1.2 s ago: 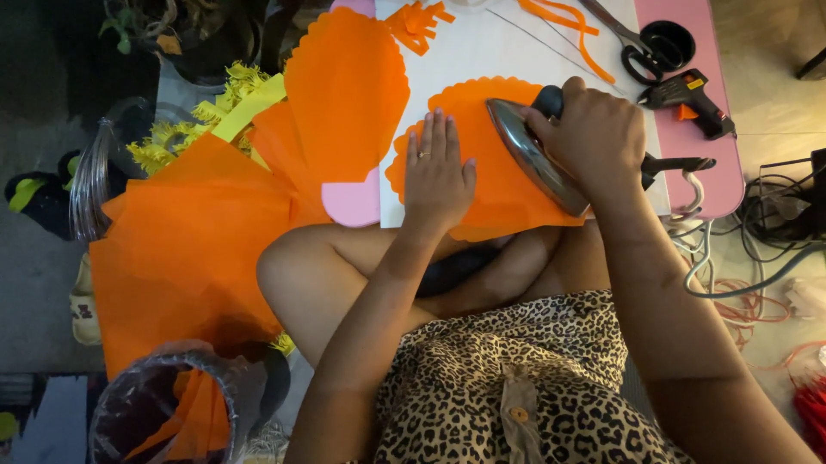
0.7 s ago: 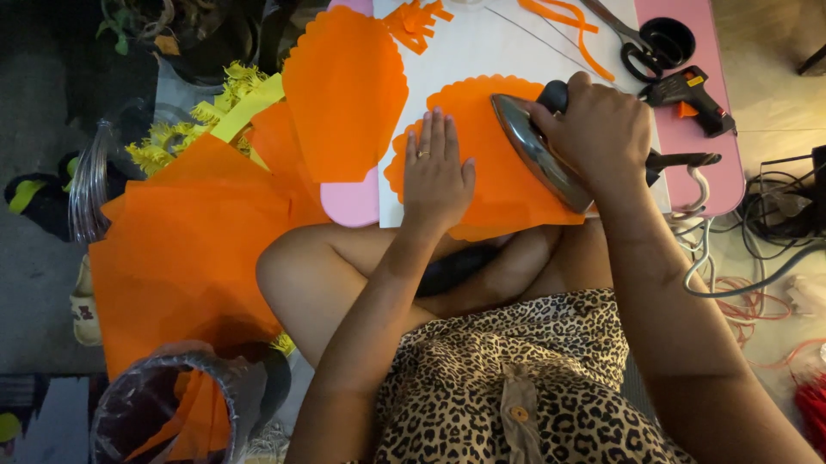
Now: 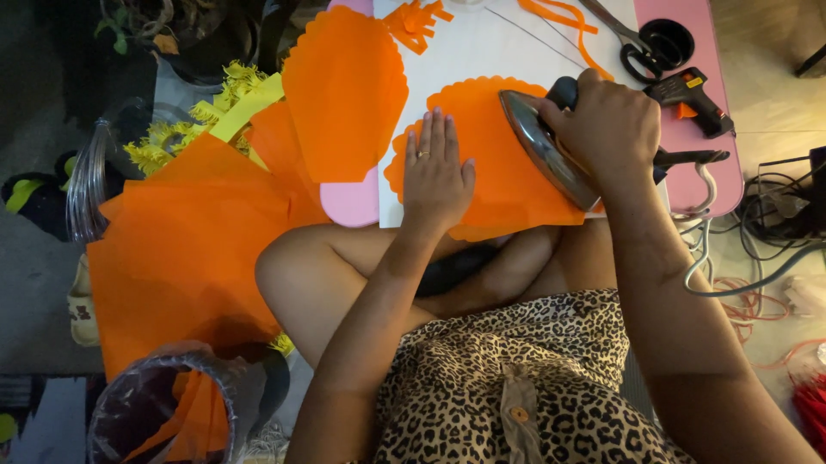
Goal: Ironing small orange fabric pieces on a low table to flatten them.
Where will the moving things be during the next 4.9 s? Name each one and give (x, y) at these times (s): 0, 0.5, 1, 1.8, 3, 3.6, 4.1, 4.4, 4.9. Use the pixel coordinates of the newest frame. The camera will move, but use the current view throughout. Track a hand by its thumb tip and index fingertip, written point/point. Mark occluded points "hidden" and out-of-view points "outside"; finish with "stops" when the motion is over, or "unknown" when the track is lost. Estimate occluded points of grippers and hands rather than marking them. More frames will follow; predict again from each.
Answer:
clothes iron with dark handle: (570, 146) (575, 145) (582, 146) (581, 146) (514, 182) (513, 184) (520, 187) (526, 189) (532, 194)
scalloped orange fabric petal: (490, 160) (494, 166) (502, 167) (497, 163) (510, 150) (517, 150) (524, 154) (523, 151) (511, 149)
left hand: (469, 162)/(446, 120) (474, 165)/(455, 123) (481, 165)/(458, 120) (456, 162)/(463, 152) (480, 101)/(466, 104) (487, 103)/(475, 108) (487, 103)/(473, 110) (486, 103)/(474, 108) (482, 104)/(466, 111)
right hand: (541, 101)/(597, 104) (553, 112)/(597, 112) (553, 113)/(605, 114) (554, 108)/(619, 106) (478, 194)/(508, 169) (477, 186)/(512, 174) (477, 191)/(522, 183) (482, 198)/(530, 188) (493, 205)/(538, 194)

